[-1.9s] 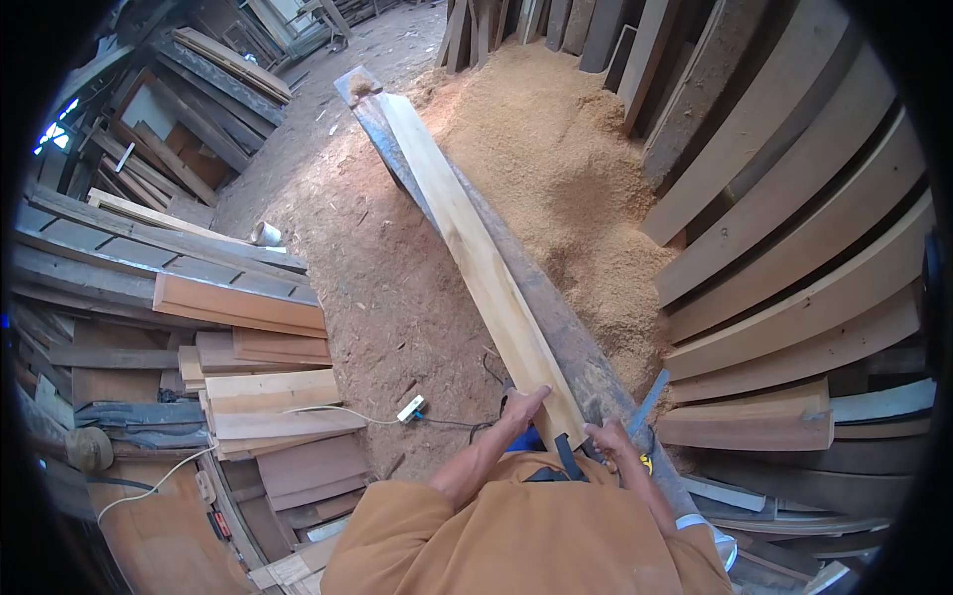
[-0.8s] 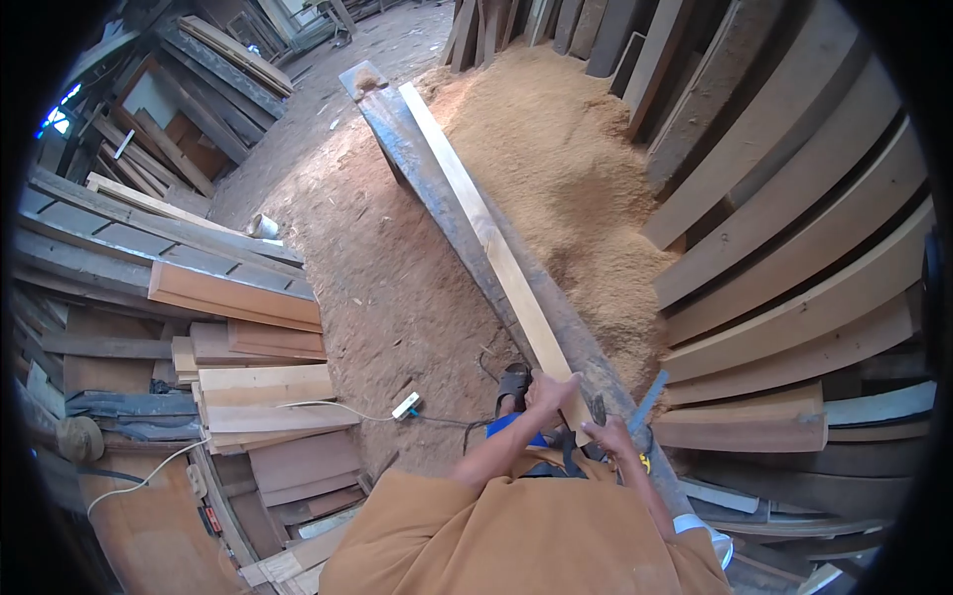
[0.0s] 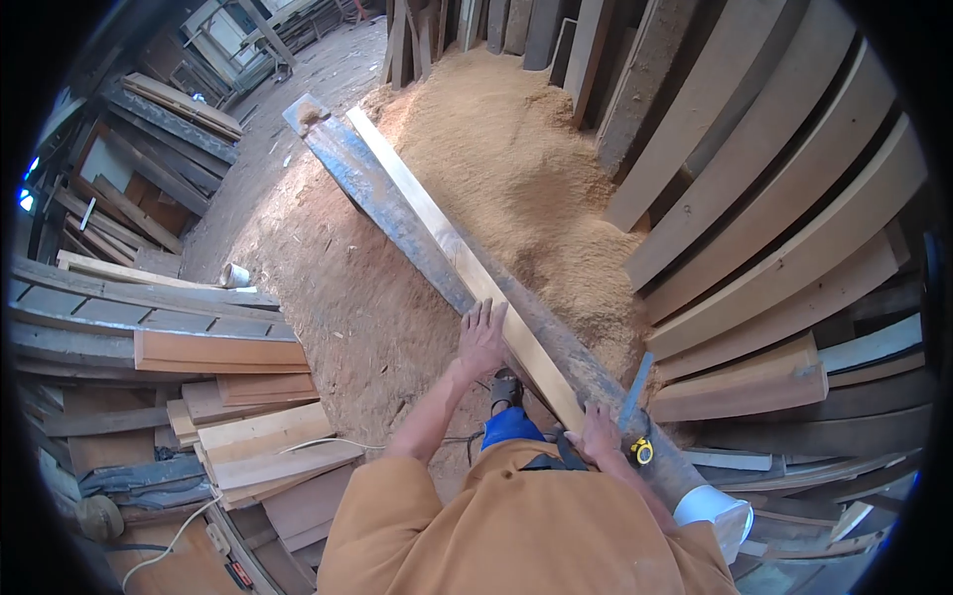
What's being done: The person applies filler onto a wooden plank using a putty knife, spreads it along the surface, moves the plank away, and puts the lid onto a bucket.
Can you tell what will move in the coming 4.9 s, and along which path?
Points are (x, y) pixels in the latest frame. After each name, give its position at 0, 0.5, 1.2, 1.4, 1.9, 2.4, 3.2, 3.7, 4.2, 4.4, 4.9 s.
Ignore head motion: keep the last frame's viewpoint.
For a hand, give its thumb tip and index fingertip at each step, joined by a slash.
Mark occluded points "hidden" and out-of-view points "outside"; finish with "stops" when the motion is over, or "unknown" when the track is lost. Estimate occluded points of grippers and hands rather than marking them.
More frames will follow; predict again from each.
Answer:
long pale wooden plank: (459, 256) (459, 249) (463, 259) (473, 269) stops
metal putty knife with wooden handle: hidden hidden hidden hidden hidden (705, 480) (724, 554) (728, 549) (741, 551) (731, 491) (568, 316)
left hand: (504, 342)/(501, 304) (506, 316)/(518, 308) (460, 305)/(470, 273) (475, 312)/(480, 282) (536, 390)/(560, 366) (568, 396)/(589, 367) (693, 540)/(718, 534) (695, 538)/(717, 532) (700, 524)/(725, 513) (657, 466)/(686, 441) (508, 370)/(495, 341)
right hand: (570, 437)/(593, 405) (586, 429)/(614, 404) (602, 407)/(630, 390) (584, 384)/(605, 372) (605, 404)/(617, 396) (696, 490)/(714, 484) (720, 565)/(723, 555) (730, 560)/(728, 557) (751, 547)/(749, 534) (735, 495)/(729, 481) (574, 327)/(571, 307)

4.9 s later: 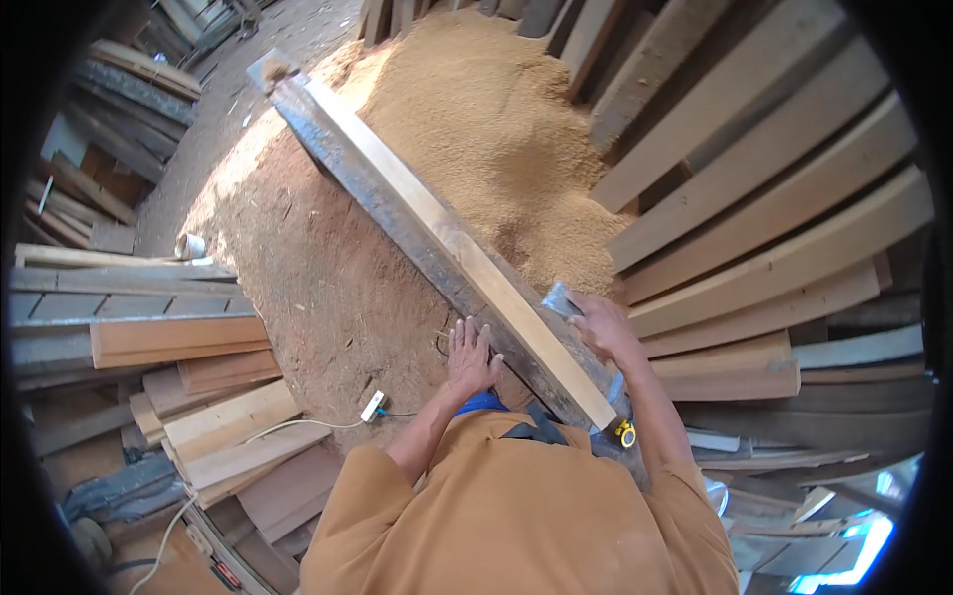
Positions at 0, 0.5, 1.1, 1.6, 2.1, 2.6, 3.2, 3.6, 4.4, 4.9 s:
metal putty knife with wooden handle: (569, 306) (472, 245) (463, 242) (472, 251) (481, 250) (479, 251) (470, 245) stops
left hand: (499, 357)/(485, 326) (431, 370)/(422, 356) (430, 363)/(421, 352) (428, 366)/(420, 355) (428, 370)/(419, 359) (424, 370)/(415, 362) (426, 373)/(417, 365) (425, 372)/(416, 364) (423, 375)/(413, 368) (423, 378)/(413, 372)
right hand: (576, 319)/(572, 297) (483, 252)/(469, 237) (481, 239)/(469, 242) (487, 252)/(476, 249) (493, 249)/(483, 248) (494, 250)/(484, 250) (484, 250)/(476, 245) stops

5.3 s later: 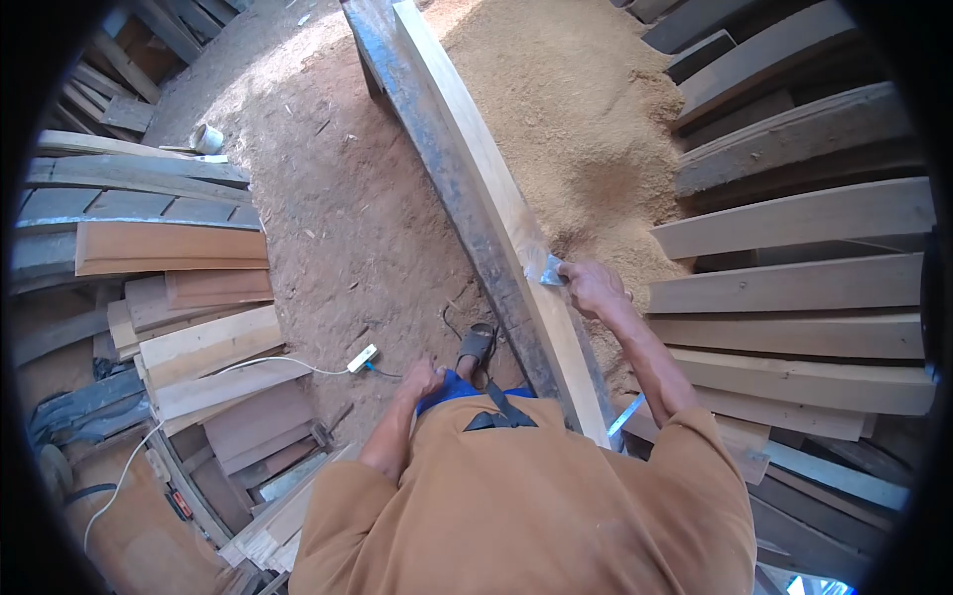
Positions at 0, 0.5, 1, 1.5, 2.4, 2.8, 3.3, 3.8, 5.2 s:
metal putty knife with wooden handle: (558, 274) (583, 295) (588, 334) (557, 287) (609, 382) (668, 511) (633, 581) (630, 577) (642, 574)
left hand: (443, 369)/(432, 355) (506, 311)/(493, 276) (541, 318)/(526, 280) (521, 366)/(521, 323) (537, 363)/(557, 331) (563, 452)/(590, 432) (606, 498)/(632, 482) (624, 561)/(645, 560) (624, 554)/(641, 555)
right hand: (574, 283)/(564, 277) (592, 311)/(588, 293) (588, 350)/(592, 332) (558, 304)/(557, 283) (605, 395)/(613, 377) (654, 519)/(672, 512) (623, 593)/(632, 591) (619, 589)/(630, 584) (635, 577)/(646, 573)

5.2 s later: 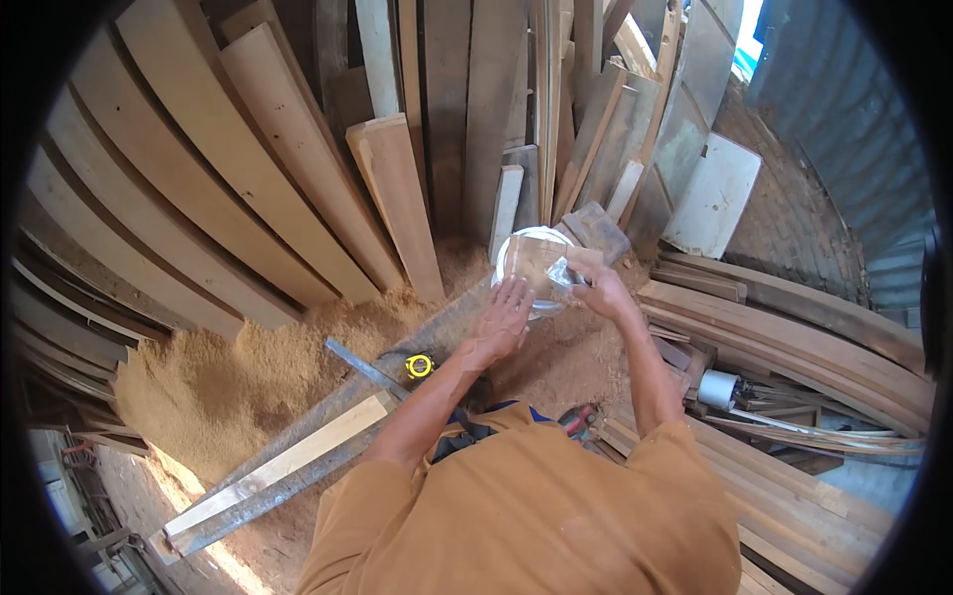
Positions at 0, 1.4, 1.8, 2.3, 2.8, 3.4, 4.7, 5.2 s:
metal putty knife with wooden handle: (570, 275) (239, 485) (242, 482) (236, 489) (234, 490) (231, 484) (241, 488) (245, 449)
left hand: (523, 327)/(530, 292) (281, 473)/(281, 474) (273, 479)/(274, 480) (280, 474)/(280, 477) (275, 477)/(278, 477) (278, 477)/(280, 476) (280, 475)/(281, 479) (255, 495)/(256, 511)
right hand: (572, 290)/(571, 264) (242, 484)/(237, 482) (242, 478)/(244, 475) (235, 484)/(236, 481) (234, 488)/(235, 485) (229, 479)/(231, 478) (245, 486)/(244, 485) (251, 454)/(245, 445)

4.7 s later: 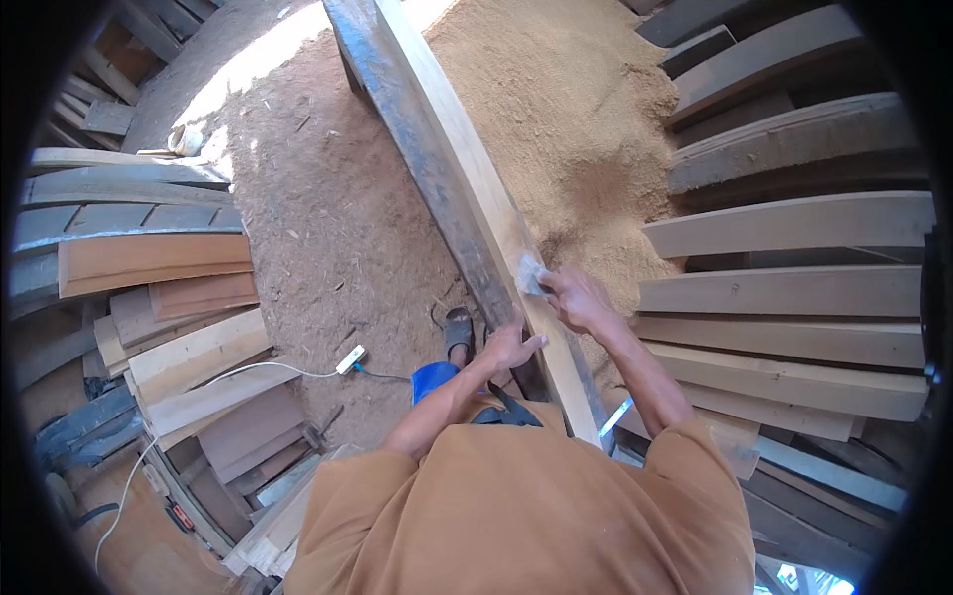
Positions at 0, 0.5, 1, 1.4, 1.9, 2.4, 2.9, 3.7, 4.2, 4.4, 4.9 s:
metal putty knife with wooden handle: (539, 280) (608, 338) (589, 364) (588, 346) (643, 442) (642, 507) (641, 557) (626, 483) (633, 479) (619, 482) (607, 489)
left hand: (542, 340)/(514, 306) (523, 298)/(475, 260) (476, 193)/(430, 165) (486, 321)/(475, 310) (562, 376)/(548, 373) (576, 446)/(564, 441) (604, 464)/(620, 446) (573, 457)/(608, 428) stops
right hand: (549, 301)/(544, 288) (607, 354)/(610, 333) (583, 382)/(589, 361) (582, 360)/(593, 338) (645, 451)/(633, 444) (646, 512)/(635, 505) (639, 558)/(641, 550) (619, 487)/(618, 483) (624, 483)/(618, 485) (614, 482)/(604, 490) (596, 493)/(593, 494)

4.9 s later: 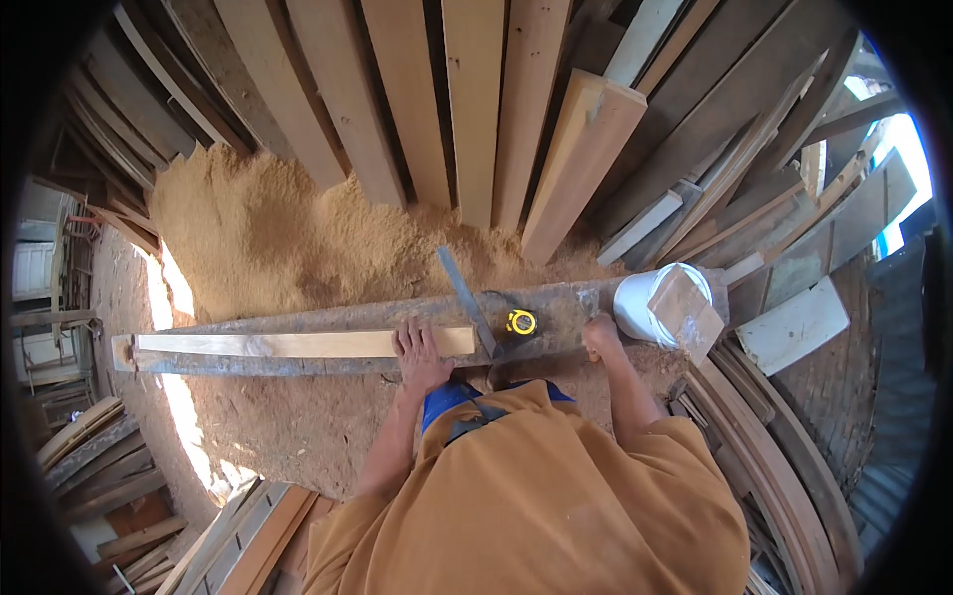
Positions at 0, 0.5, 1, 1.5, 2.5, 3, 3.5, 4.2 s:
long pale wooden plank: (276, 345) (276, 345) (265, 340) (295, 353) (287, 356) (294, 354) (315, 370) (194, 377)
left hand: (451, 361)/(425, 317) (447, 375)/(414, 338) (368, 371)/(357, 372) (332, 361)/(335, 358) (330, 376)/(348, 363) (310, 395)/(338, 377) (236, 393)/(247, 367) (132, 457)/(126, 414)
right hand: (584, 325)/(587, 327) (582, 328)/(593, 302) (457, 361)/(456, 325) (461, 378)/(460, 353) (328, 362)/(344, 344) (341, 361)/(359, 352) (402, 402)/(408, 362) (315, 392)/(295, 358)

